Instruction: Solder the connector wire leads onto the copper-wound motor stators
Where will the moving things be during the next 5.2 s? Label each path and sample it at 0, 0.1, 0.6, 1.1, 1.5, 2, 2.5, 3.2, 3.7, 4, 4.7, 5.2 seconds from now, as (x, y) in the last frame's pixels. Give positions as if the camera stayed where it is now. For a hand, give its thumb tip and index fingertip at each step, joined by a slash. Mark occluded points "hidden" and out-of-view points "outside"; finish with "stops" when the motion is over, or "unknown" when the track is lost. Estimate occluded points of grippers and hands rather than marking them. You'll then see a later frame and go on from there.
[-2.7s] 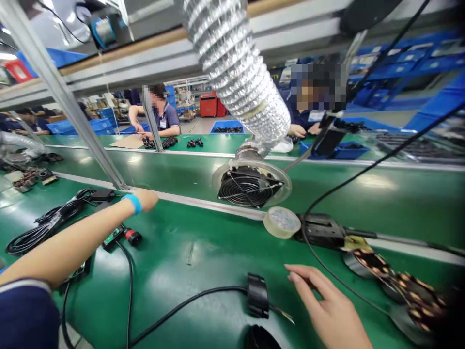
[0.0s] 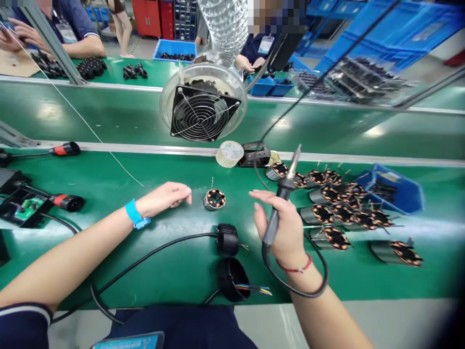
grey soldering iron: (280, 204) (258, 198) (229, 195) (228, 197) (228, 197) (230, 195) (253, 196) (259, 209) (246, 203) (251, 202) (248, 209) (247, 193)
thin solder wire: (113, 155) (105, 162) (123, 145) (117, 160) (115, 163) (121, 153) (133, 163) (125, 170) (135, 168) (159, 154) (141, 159) (129, 154)
black connector cap with cable and leads: (227, 238) (227, 238) (227, 238) (227, 238) (227, 238) (227, 238) (226, 238) (211, 215) (219, 210) (220, 213) (211, 213) (195, 199)
copper-wound motor stator: (214, 200) (214, 200) (210, 198) (214, 196) (214, 196) (214, 192) (223, 189) (223, 189) (223, 189) (223, 189) (223, 189) (219, 188)
left hand: (194, 191)/(191, 205) (191, 185)/(192, 195) (200, 183)/(199, 189) (216, 180)/(207, 189) (208, 189)/(205, 196) (210, 195)/(207, 206) (226, 253)/(232, 222) (205, 205)/(212, 212) (202, 184)/(200, 193) (218, 196)/(214, 205) (218, 207)/(215, 213) (202, 190)/(200, 197)
right hand: (251, 207)/(251, 200) (237, 206)/(237, 195) (213, 206)/(216, 189) (212, 206)/(216, 189) (212, 206)/(215, 189) (213, 200)/(218, 185) (234, 194)/(240, 181) (232, 208)/(242, 193) (224, 205)/(233, 188) (226, 205)/(239, 186) (221, 205)/(237, 195) (224, 193)/(234, 179)

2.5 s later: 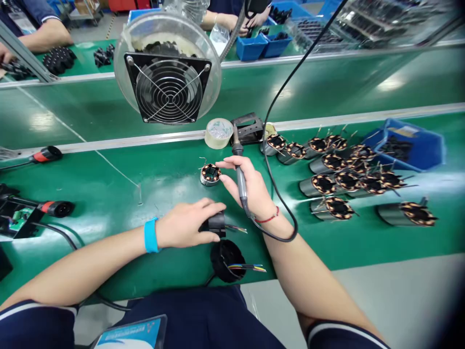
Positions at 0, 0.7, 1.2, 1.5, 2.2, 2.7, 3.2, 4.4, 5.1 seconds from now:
grey soldering iron: (240, 176) (242, 190) (232, 185) (236, 183) (232, 191) (234, 174) (223, 171) (232, 188) (231, 188)
thin solder wire: (105, 160) (91, 170) (102, 165) (127, 147) (109, 154) (99, 151) (100, 154) (118, 160) (120, 160)
black connector cap with cable and leads: (214, 224) (193, 204) (198, 197) (200, 201) (190, 202) (178, 190) (173, 184) (176, 179) (176, 179)
copper-wound motor stator: (210, 174) (210, 174) (210, 174) (210, 174) (210, 174) (204, 173) (195, 170) stops
left hand: (217, 238)/(223, 206) (186, 194)/(201, 199) (183, 172)/(183, 181) (201, 182)/(199, 192) (202, 194)/(201, 201) (186, 178)/(185, 185) (180, 172)/(180, 178) (176, 169)/(179, 174) (177, 168)/(179, 174)
right hand: (220, 177)/(225, 162) (214, 193)/(223, 176) (209, 191)/(216, 171) (210, 190)/(221, 168) (205, 192)/(219, 178) (210, 178)/(219, 161) (207, 170)/(207, 151) (221, 180)/(210, 178) (222, 180)/(212, 177)

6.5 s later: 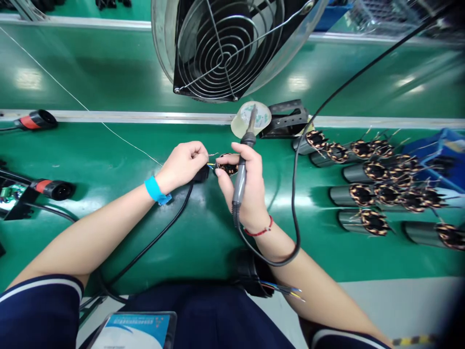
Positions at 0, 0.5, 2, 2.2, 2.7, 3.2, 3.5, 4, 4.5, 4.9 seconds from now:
grey soldering iron: (241, 172) (245, 168) (245, 166) (239, 160) (305, 201) (287, 209) (285, 208) (284, 211) (283, 193) (245, 176)
thin solder wire: (120, 138) (121, 140) (128, 136) (130, 138) (132, 133) (141, 138) (144, 139) (145, 139) (143, 138) (135, 135)
black connector cap with cable and leads: (201, 174) (202, 174) (198, 168) (198, 167) (199, 166) stops
left hand: (205, 157)/(204, 164) (204, 155)/(204, 158) (209, 164)/(210, 172) (207, 163)/(208, 171) (207, 161)/(208, 169) stops
right hand: (219, 171)/(229, 146) (220, 167)/(235, 144) (223, 166)/(231, 143) (221, 161)/(228, 140) (280, 181)/(273, 165) (256, 191)/(251, 183) (254, 191)/(250, 184) (251, 194)/(250, 185) (253, 176)/(260, 150) (225, 169)/(230, 147)

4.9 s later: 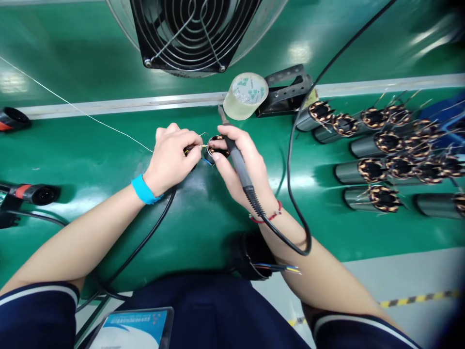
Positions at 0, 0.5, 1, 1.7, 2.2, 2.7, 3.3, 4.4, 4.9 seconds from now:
grey soldering iron: (238, 162) (231, 167) (250, 164) (238, 161) (280, 175) (289, 216) (284, 213) (277, 204) (237, 154)
thin solder wire: (109, 126) (102, 127) (109, 112) (106, 115) (110, 116) (124, 118) (128, 121) (130, 122) (126, 122)
black connector cap with cable and leads: (189, 152) (186, 152) (191, 162) (189, 159) (188, 156) (190, 160) (189, 160) (187, 157) (186, 155)
left hand: (197, 147)/(200, 154) (196, 147)/(198, 154) (208, 158)/(207, 161) (198, 152)/(201, 159) (197, 151)/(200, 158) (196, 155)/(196, 166) (198, 155)/(197, 165) (199, 154)/(198, 164) (197, 152)/(198, 161)
right hand: (215, 156)/(218, 130) (210, 163)/(212, 139) (214, 158)/(226, 130) (217, 155)/(217, 132) (241, 158)/(243, 130) (247, 195)/(255, 183) (244, 195)/(251, 183) (241, 191)/(251, 170) (219, 155)/(218, 128)

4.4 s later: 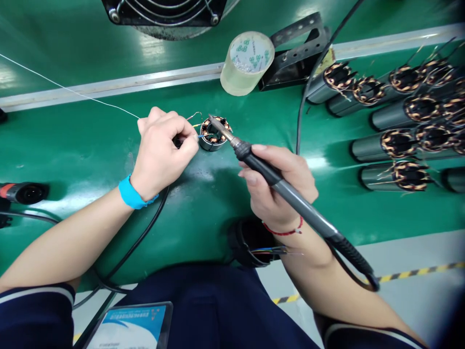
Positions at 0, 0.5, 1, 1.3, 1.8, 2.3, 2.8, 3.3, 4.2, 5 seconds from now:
grey soldering iron: (285, 189) (236, 134) (232, 129) (240, 135) (249, 138) (231, 154) (254, 139) (239, 145) (254, 143) (253, 141)
thin solder wire: (102, 102) (99, 100) (104, 103) (78, 94) (85, 81) (74, 99) (69, 106) (71, 104) (85, 104) (85, 104)
black connector cap with cable and leads: (179, 142) (177, 140) (184, 145) (178, 145) (177, 133) (186, 137) (183, 137) (183, 138) (199, 148) (197, 159)
copper-wound motor stator: (214, 134) (211, 133) (211, 132) (214, 133) (225, 147) (222, 153) (225, 150) (219, 145) (224, 147) (227, 147)
left hand: (192, 137)/(192, 149) (190, 135)/(191, 145) (191, 130)/(191, 141) (183, 127)/(171, 106) (180, 157)/(181, 109) (187, 156)/(203, 109) (191, 154)/(195, 110) (187, 154)/(206, 119) (215, 138)/(209, 143) (224, 144)/(207, 148)
right hand: (241, 176)/(252, 150) (215, 136)/(212, 102) (214, 130)/(212, 97) (216, 141)/(220, 97) (216, 148)/(229, 107) (196, 150)/(199, 113) (212, 138)/(221, 99) (203, 140)/(205, 103) (240, 146)/(232, 108) (238, 147)/(229, 109)

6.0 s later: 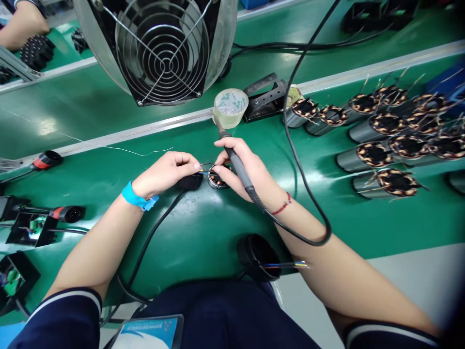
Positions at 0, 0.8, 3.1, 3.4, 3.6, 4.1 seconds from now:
grey soldering iron: (238, 167) (230, 174) (441, 204) (361, 188) (259, 180) (224, 179)
thin solder wire: (116, 148) (116, 148) (116, 148) (116, 148) (88, 183) (89, 164)
black connector cap with cable and leads: (189, 180) (188, 179) (133, 157) stops
copper-wound motor stator: (218, 176) (213, 177) (159, 142) stops
copper-wound motor stator: (386, 183) (386, 183) (390, 183) (322, 192) (242, 181) (209, 180)
right hand: (214, 170)/(212, 147) (215, 173)/(205, 156) (432, 201)/(410, 183) (327, 192)/(322, 188) (244, 193)/(237, 187) (209, 194)/(205, 172)

